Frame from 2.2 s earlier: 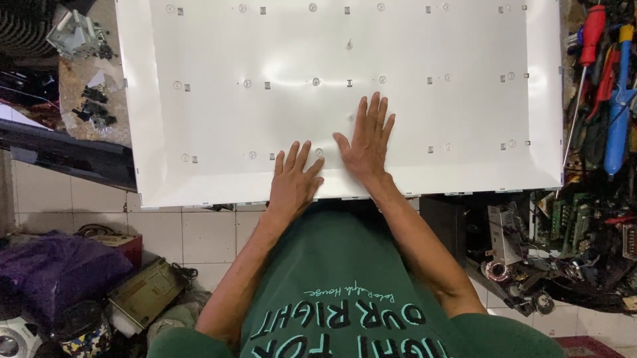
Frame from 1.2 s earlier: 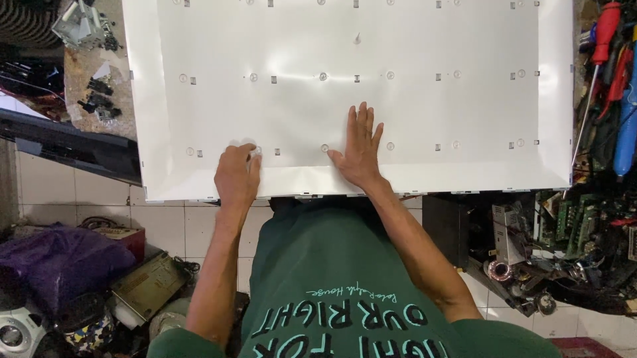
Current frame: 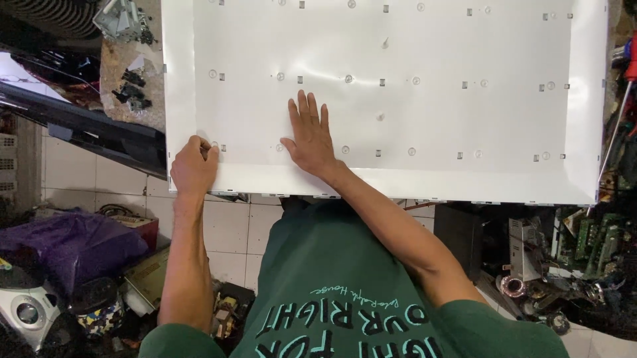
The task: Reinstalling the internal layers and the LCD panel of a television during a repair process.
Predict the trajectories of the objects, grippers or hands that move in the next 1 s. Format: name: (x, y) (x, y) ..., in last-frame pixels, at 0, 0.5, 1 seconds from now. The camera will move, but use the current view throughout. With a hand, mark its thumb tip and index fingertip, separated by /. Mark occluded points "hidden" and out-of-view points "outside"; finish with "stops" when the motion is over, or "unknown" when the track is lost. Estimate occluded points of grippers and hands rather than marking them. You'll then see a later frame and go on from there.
left hand: (214, 149)/(209, 150) (283, 190)/(274, 168) (240, 172)/(224, 150)
right hand: (283, 138)/(289, 102) (305, 169)/(312, 127) (294, 254)/(274, 235)

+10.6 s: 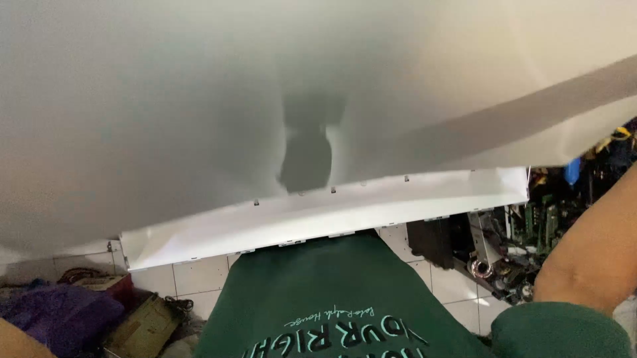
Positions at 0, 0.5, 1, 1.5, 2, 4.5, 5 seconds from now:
translucent white diffuser sheets: hidden (283, 151) (297, 148) (291, 143) (291, 141) (332, 126) (363, 121)

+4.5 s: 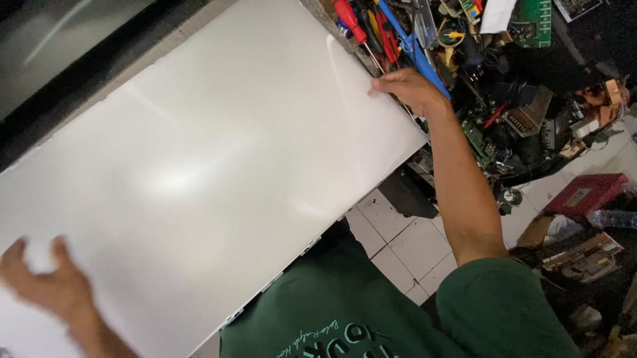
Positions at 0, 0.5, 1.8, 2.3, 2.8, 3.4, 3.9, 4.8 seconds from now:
translucent white diffuser sheets: (194, 184) (206, 168) (209, 164) (224, 166) (233, 166) (233, 165) (229, 167) (199, 177)
right hand: (373, 82)/(369, 91) (392, 56)/(370, 82) (421, 136)/(415, 127) (402, 149)/(411, 135) (407, 151)/(415, 139) (383, 160)/(388, 160) (385, 159)/(391, 168) (379, 169)/(386, 155)

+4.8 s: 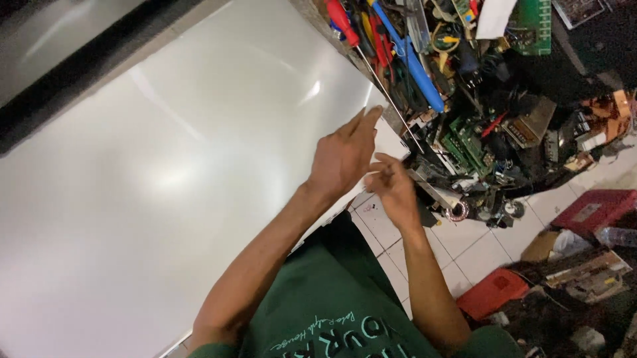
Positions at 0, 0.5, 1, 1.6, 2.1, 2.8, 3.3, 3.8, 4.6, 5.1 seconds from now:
translucent white diffuser sheets: (169, 179) (153, 179) (149, 183) (147, 185) (151, 213) (140, 207) (133, 226) (151, 218) (154, 221) (172, 216)
left hand: (372, 128)/(375, 105) (266, 101)/(262, 71) (226, 108)/(219, 74) (325, 108)/(330, 81) (347, 207)/(347, 171) outside/(129, 352) outside outside outside outside
right hand: (363, 177)/(372, 162) (353, 149)/(379, 120) (365, 108)/(373, 108) (321, 179)/(323, 145) (299, 210)/(300, 189) (300, 215)/(292, 206) (218, 261)/(210, 258) (222, 258)/(214, 257) (227, 259)/(218, 257) (239, 259)/(235, 249)

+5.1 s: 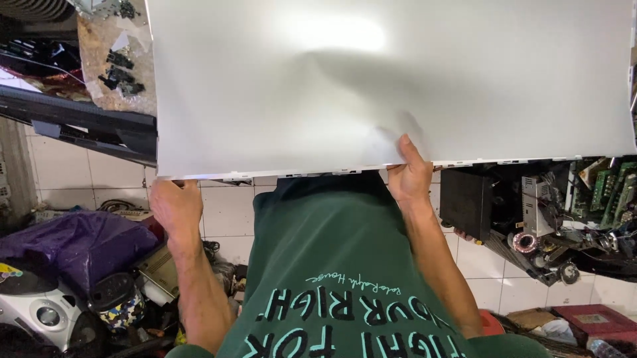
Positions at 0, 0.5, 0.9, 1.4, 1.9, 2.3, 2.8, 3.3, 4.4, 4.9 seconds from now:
translucent white diffuser sheets: (393, 55) (384, 54) (383, 53) (393, 66) stops
left hand: (186, 180)/(181, 184) (174, 188)/(176, 193) (171, 189)/(181, 185) (179, 184)/(176, 186) (232, 176)/(218, 163) (233, 177)/(218, 180) (227, 185)/(224, 180) (231, 184)/(236, 180) (202, 167)/(170, 149) (198, 169)/(191, 166)

